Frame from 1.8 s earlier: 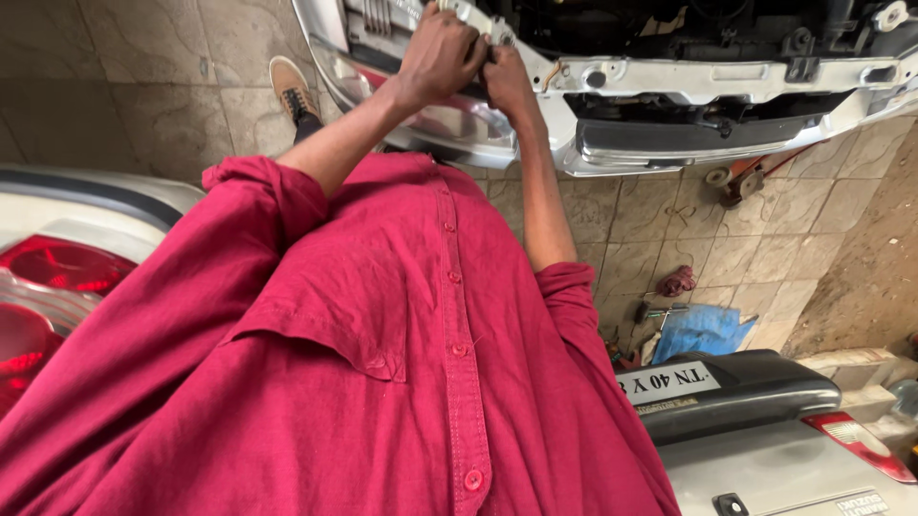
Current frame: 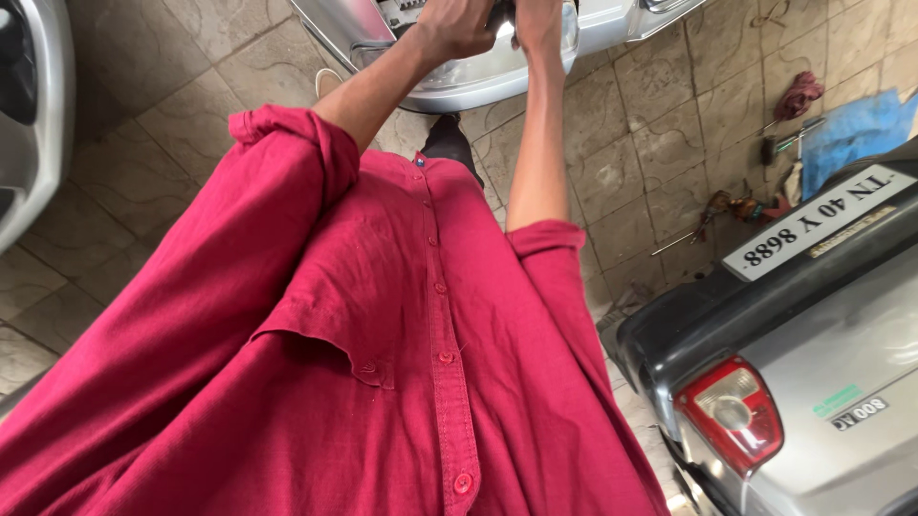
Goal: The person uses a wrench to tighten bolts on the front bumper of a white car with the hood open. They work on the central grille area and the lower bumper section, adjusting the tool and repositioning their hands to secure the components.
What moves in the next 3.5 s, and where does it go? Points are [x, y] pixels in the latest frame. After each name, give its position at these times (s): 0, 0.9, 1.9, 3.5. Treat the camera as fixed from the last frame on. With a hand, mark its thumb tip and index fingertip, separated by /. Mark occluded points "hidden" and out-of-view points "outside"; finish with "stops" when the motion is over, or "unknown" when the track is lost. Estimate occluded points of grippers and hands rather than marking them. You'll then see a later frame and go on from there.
silver ring wrench: hidden outside outside [581, 41]
left hand: [495, 22]/[496, 10] outside [550, 13]/[552, 8] [559, 47]/[562, 41]
right hand: outside/[508, 10] outside outside/[555, 18] [589, 40]/[583, 49]

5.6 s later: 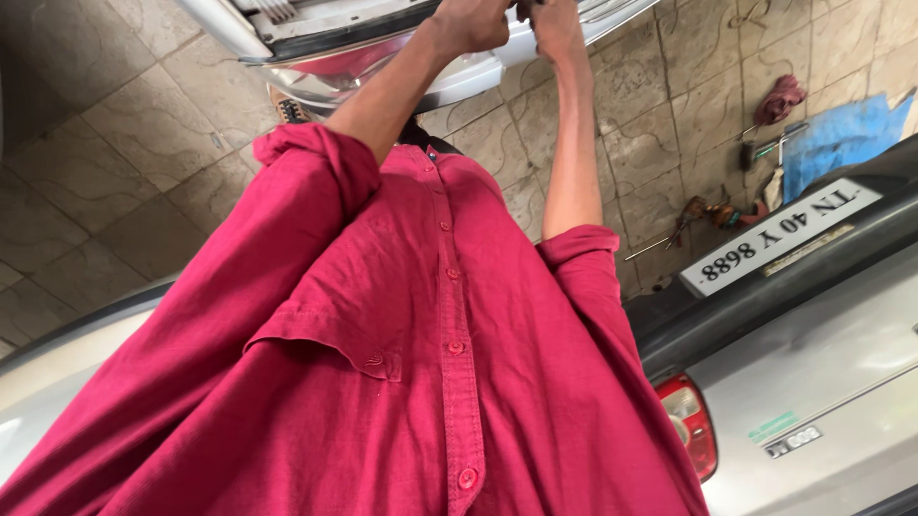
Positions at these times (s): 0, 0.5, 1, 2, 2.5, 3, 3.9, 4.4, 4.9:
silver ring wrench: [519, 6] [515, 24] [476, 48] [470, 45] [538, 72] [543, 75] [517, 74] [485, 83] [485, 107]
left hand: [497, 21]/[517, 18] [487, 42]/[507, 35] [464, 54]/[475, 48] [495, 87]/[499, 77] [535, 91]/[534, 80] [546, 76]/[542, 68] [529, 99]/[525, 92] [499, 138]/[499, 136] [486, 143]/[492, 138]
right hand: [523, 0]/[523, 21] [514, 15]/[516, 45] [492, 52]/[484, 61] [502, 80]/[490, 92] [546, 80]/[535, 99] [550, 67]/[547, 93] [532, 102]/[527, 106] [501, 143]/[494, 146] [495, 136]/[483, 151]

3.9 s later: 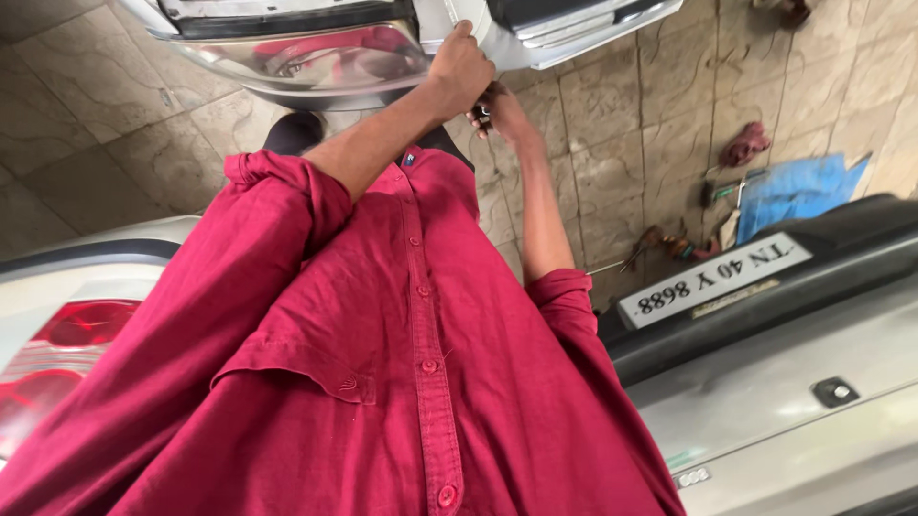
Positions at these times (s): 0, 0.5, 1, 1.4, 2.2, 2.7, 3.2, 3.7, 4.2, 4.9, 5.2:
silver ring wrench: [465, 57] [430, 62] [425, 86] [442, 54] [536, 44] [531, 43] [490, 49] [461, 57] [445, 61] [509, 53] [503, 43]
left hand: [474, 85]/[472, 78] [439, 122]/[440, 120] [424, 125]/[431, 121] [452, 111]/[463, 104] [527, 51]/[530, 38] [529, 52]/[525, 40] [504, 87]/[504, 78] [469, 107]/[471, 98] [466, 103]/[475, 84] [469, 16]/[481, 12] outside
right hand: [479, 89]/[474, 94] [445, 129]/[438, 132] [433, 119]/[422, 134] [466, 107]/[452, 120] [535, 34]/[534, 66] [531, 31]/[538, 63] [513, 77]/[506, 104] [471, 106]/[465, 122] [470, 104]/[464, 115] [531, 52]/[518, 67] [523, 54]/[512, 57]

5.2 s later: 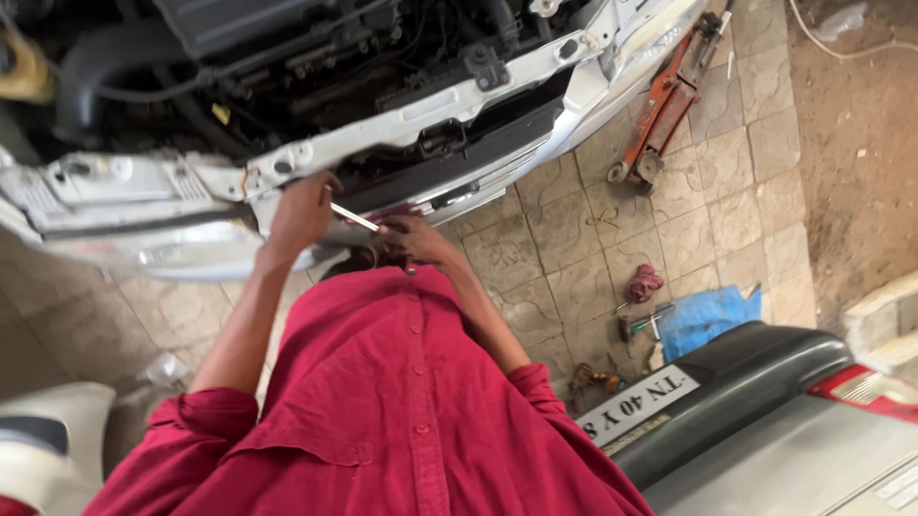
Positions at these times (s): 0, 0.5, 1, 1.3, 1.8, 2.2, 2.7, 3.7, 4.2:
silver ring wrench: [359, 219] [403, 181] [518, 89] [564, 71] [654, 139] [687, 114] [754, 93] outside outside
left hand: [325, 184]/[336, 183] [383, 141]/[386, 141] [432, 108]/[412, 69] [433, 108]/[411, 71] [445, 108]/[417, 61] [513, 196]/[478, 168] [624, 75]/[605, 30] outside outside
right hand: [381, 226]/[378, 225] [417, 191]/[415, 201] [539, 104]/[537, 122] [575, 86]/[569, 104] [662, 148]/[652, 159] [695, 127]/[680, 128] [768, 102]/[752, 116] outside/[747, 13] outside

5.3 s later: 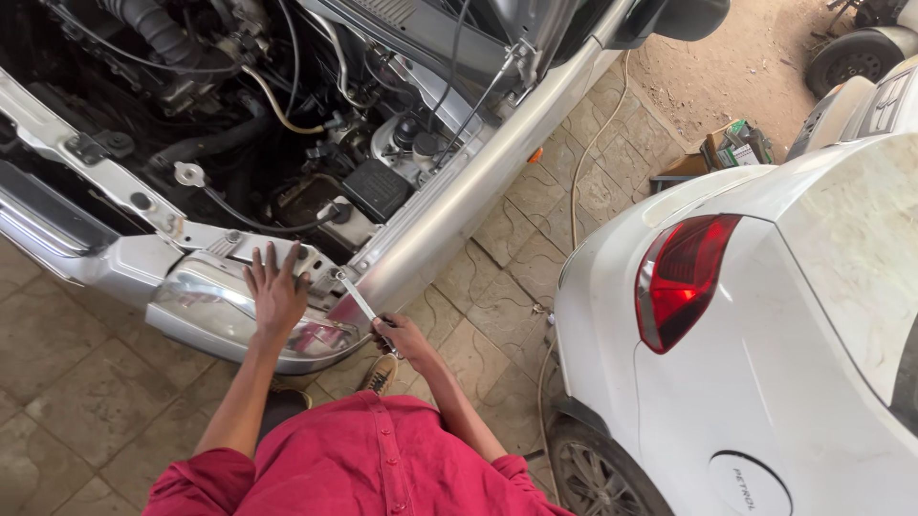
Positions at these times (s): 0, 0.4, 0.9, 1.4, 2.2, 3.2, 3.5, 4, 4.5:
silver ring wrench: [366, 308] [349, 299] [352, 327] [326, 337] [198, 223] [167, 243] [156, 234] [160, 231] [153, 220]
left hand: [307, 274]/[296, 243] [275, 278]/[275, 242] [126, 397]/[77, 379] [132, 418]/[121, 397] outside outside outside outside outside
right hand: [374, 319]/[371, 330] [359, 310]/[354, 319] [343, 339]/[340, 342] [318, 352]/[312, 358] [183, 236]/[181, 238] [149, 254]/[148, 255] [144, 240]/[141, 243] [150, 234]/[147, 238] [142, 226]/[141, 231]

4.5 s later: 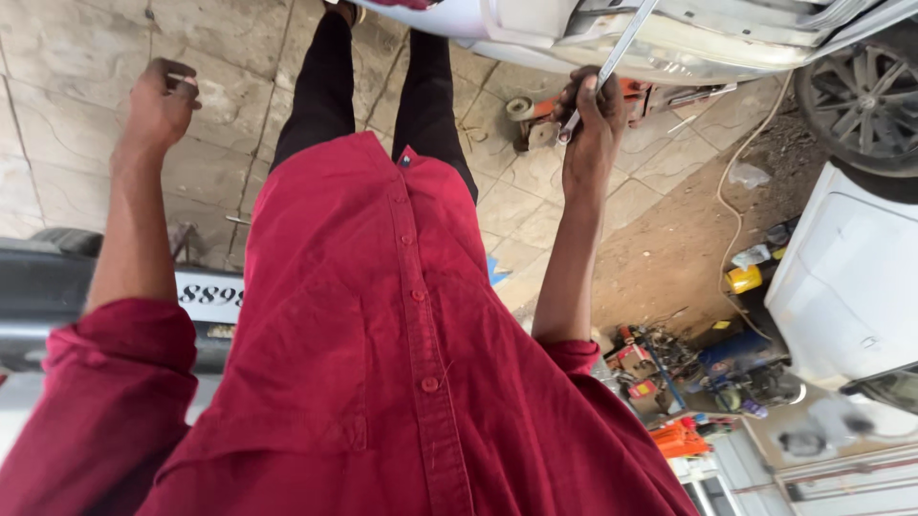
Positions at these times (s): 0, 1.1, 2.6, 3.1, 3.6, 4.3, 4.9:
silver ring wrench: [608, 66] [621, 109] outside outside outside outside outside
left hand: [193, 83]/[193, 74] [211, 50]/[212, 44] [184, 119]/[184, 116] [93, 10]/[97, 8] outside outside outside
right hand: [593, 80]/[582, 80] [590, 133]/[577, 124] outside outside [518, 8]/[523, 14] outside outside

